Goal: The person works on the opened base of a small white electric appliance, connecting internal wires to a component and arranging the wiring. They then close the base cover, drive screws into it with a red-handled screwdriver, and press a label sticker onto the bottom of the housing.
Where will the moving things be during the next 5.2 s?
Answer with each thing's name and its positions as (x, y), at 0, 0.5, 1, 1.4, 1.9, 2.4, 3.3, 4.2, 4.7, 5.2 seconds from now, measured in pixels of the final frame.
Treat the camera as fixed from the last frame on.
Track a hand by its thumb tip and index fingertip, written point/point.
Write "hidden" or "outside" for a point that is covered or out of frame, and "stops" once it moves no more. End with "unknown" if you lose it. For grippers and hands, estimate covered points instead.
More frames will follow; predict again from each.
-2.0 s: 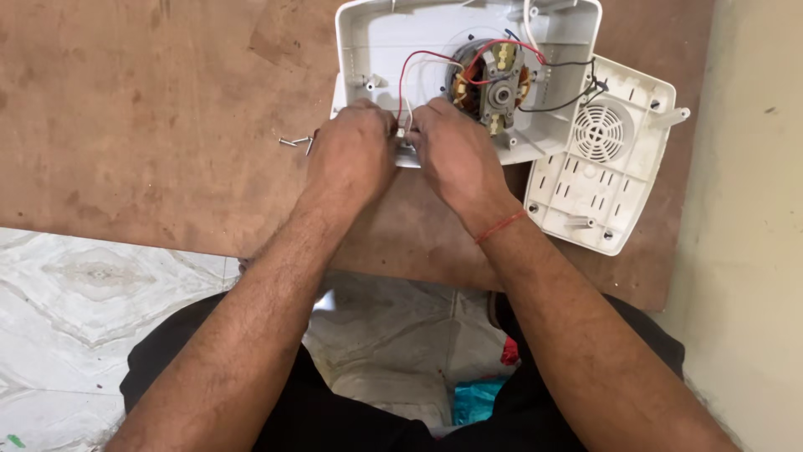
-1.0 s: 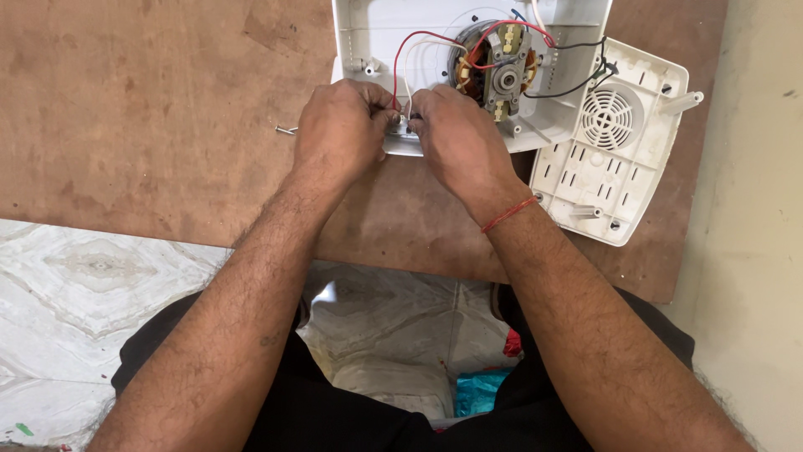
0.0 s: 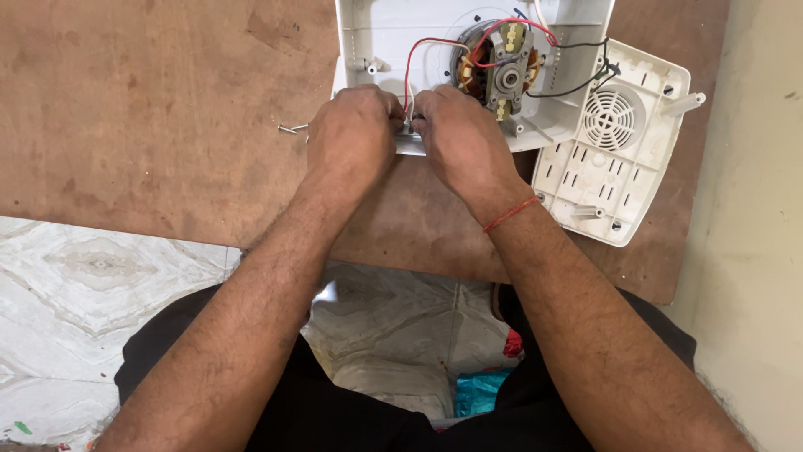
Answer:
dark red motor wire: (417, 43) (497, 51) (569, 22) (690, 10) outside outside stops
bright red wire with connector: (512, 20) (512, 20) (512, 20) (512, 20) (512, 20) (512, 20) (512, 20) outside outside (744, 15)
left hand: (387, 117)/(393, 114) (487, 133)/(484, 139) (568, 112)/(561, 123) (709, 126)/(695, 135) outside outside unknown
right hand: (417, 121)/(420, 116) (515, 152)/(517, 144) (604, 145)/(604, 137) (748, 168)/(741, 151) unknown

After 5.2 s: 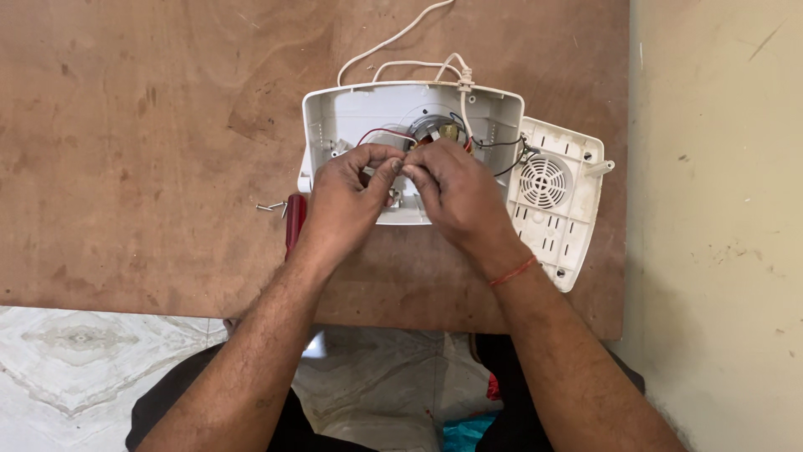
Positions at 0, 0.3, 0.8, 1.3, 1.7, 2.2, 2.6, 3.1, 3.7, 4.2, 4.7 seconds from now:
bright red wire with connector: (406, 156) (413, 178) (454, 184) (424, 164) (415, 164) (422, 175) (394, 175) (396, 171) (400, 176) (399, 183) (397, 184)
left hand: (398, 163)/(399, 154) (411, 188)/(416, 172) (422, 215)/(421, 210) (381, 178)/(380, 170) (371, 172)/(376, 164) (381, 182)/(385, 155) (375, 178)/(378, 173) (381, 175)/(381, 169) (389, 180)/(387, 172) (390, 187)/(388, 178) (389, 189)/(386, 180)
right hand: (409, 168)/(412, 162) (414, 161)/(413, 154) (473, 136)/(465, 126) (463, 134)/(464, 117) (452, 141)/(454, 121) (399, 187)/(395, 180) (405, 179)/(401, 174) (407, 176)/(405, 169) (415, 180)/(410, 176) (415, 189)/(407, 184) (419, 195)/(401, 182)

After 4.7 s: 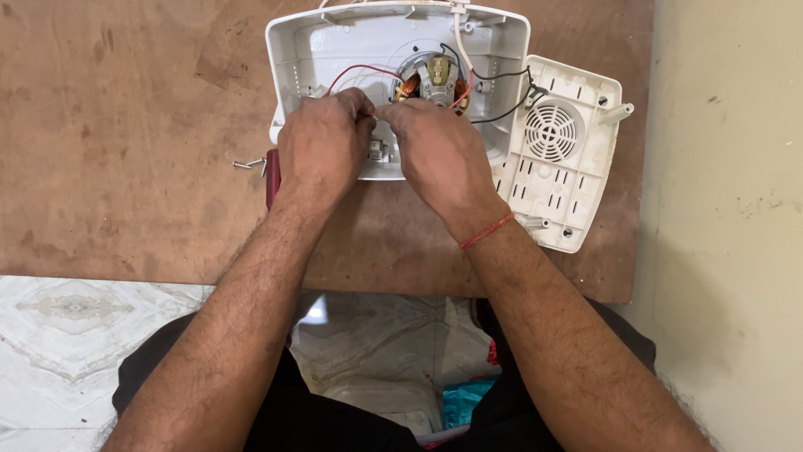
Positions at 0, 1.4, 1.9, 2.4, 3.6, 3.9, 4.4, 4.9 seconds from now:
white vented base cover: (552, 154) (552, 154) (540, 166) (540, 171) (516, 267) (427, 323) (322, 104) (257, 101)
bright red wire with connector: (378, 114) (411, 116) (411, 116) (411, 116) (411, 116) (411, 116) hidden hidden
left hand: (370, 123)/(366, 113) (307, 78)/(295, 92) (185, 48)/(193, 78) (196, 64)/(202, 91) (482, 332)/(488, 325) (437, 292)/(436, 300) (217, 151)/(221, 128) (217, 88)/(243, 84)
right hand: (404, 125)/(381, 110) (595, 80)/(606, 55) (591, 157)/(623, 149) (606, 155)/(603, 167) (686, 152)/(720, 91) (707, 125)/(747, 61) (651, 83)/(624, 70) (507, 104)/(488, 105)

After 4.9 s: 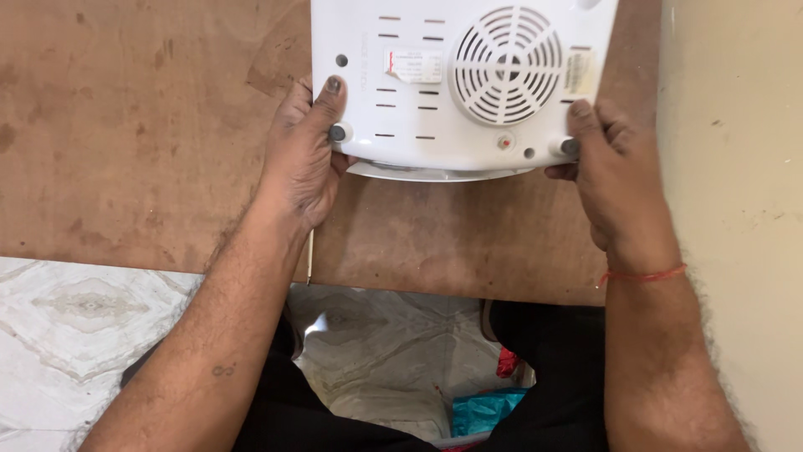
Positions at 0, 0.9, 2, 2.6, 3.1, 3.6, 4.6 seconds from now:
white vented base cover: (458, 65) (455, 82) (439, 95) (439, 96) (443, 93) (440, 92) (433, 95)
left hand: (334, 78)/(345, 79) (345, 87)/(343, 98) (345, 112)/(329, 113) (338, 113)/(325, 111) (339, 109)/(326, 108) (335, 106)/(322, 108) (330, 110)/(319, 107)
right hand: (577, 102)/(553, 105) (554, 109)/(547, 117) (531, 118)/(539, 114) (529, 124)/(540, 112) (531, 124)/(538, 115) (527, 121)/(534, 115) (521, 121)/(528, 106)

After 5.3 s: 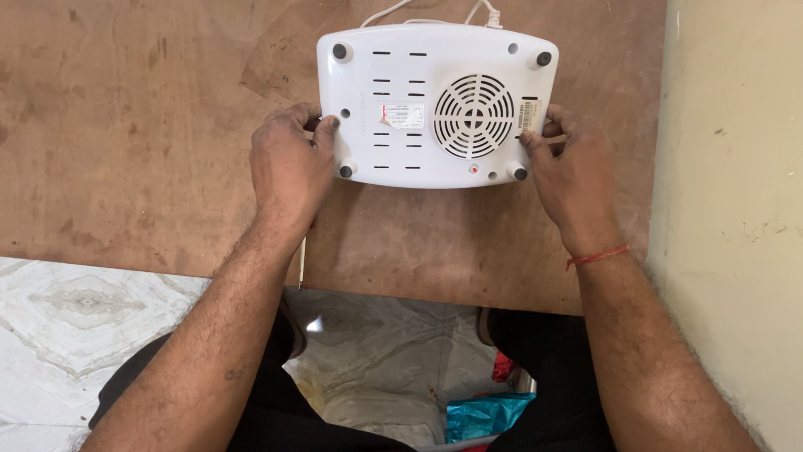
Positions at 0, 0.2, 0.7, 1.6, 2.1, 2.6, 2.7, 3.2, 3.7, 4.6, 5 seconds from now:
white vented base cover: (435, 107) (436, 107) (436, 105) (456, 132) (459, 159) (457, 144) (456, 139) (461, 135) (468, 135) (460, 145) (465, 155)
left hand: (330, 121)/(321, 115) (331, 119)/(324, 112) (331, 119)/(322, 109) (353, 151)/(345, 146) (371, 186)/(344, 188) (383, 145)/(326, 81) (383, 141)/(324, 77) (386, 134)/(335, 69) (391, 128)/(340, 63) (384, 143)/(330, 75) (377, 159)/(344, 92)
right hand: (526, 135)/(534, 113) (527, 134)/(534, 111) (525, 135)/(540, 104) (541, 160)/(540, 169) (552, 176)/(563, 185) (540, 137)/(580, 71) (539, 129)/(570, 69) (543, 123)/(578, 67) (572, 104)/(592, 70) (562, 102)/(585, 66) (569, 125)/(599, 72)

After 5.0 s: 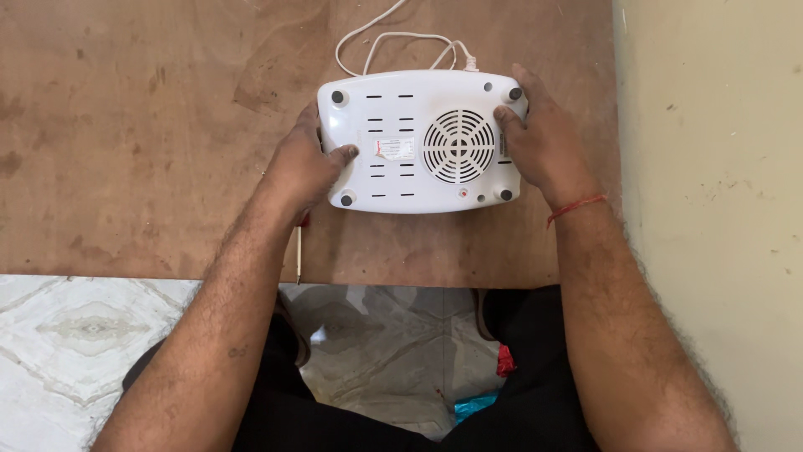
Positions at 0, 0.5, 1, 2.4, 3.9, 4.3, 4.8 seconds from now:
small silver screw: (271, 175) (271, 175) (271, 175) (267, 176) (415, 220) (430, 222) (493, 192)
left hand: (351, 151)/(321, 101) (354, 169)/(340, 154) (354, 165)/(338, 137) (276, 168)/(276, 151) (422, 228)/(433, 234) (438, 215)/(444, 220) (440, 213)/(452, 153)
right hand: (501, 113)/(521, 71) (502, 148)/(508, 151) (497, 149)/(498, 125) (353, 306)/(358, 283) (438, 241)/(441, 224) (451, 222)/(454, 208) (506, 191)/(510, 181)

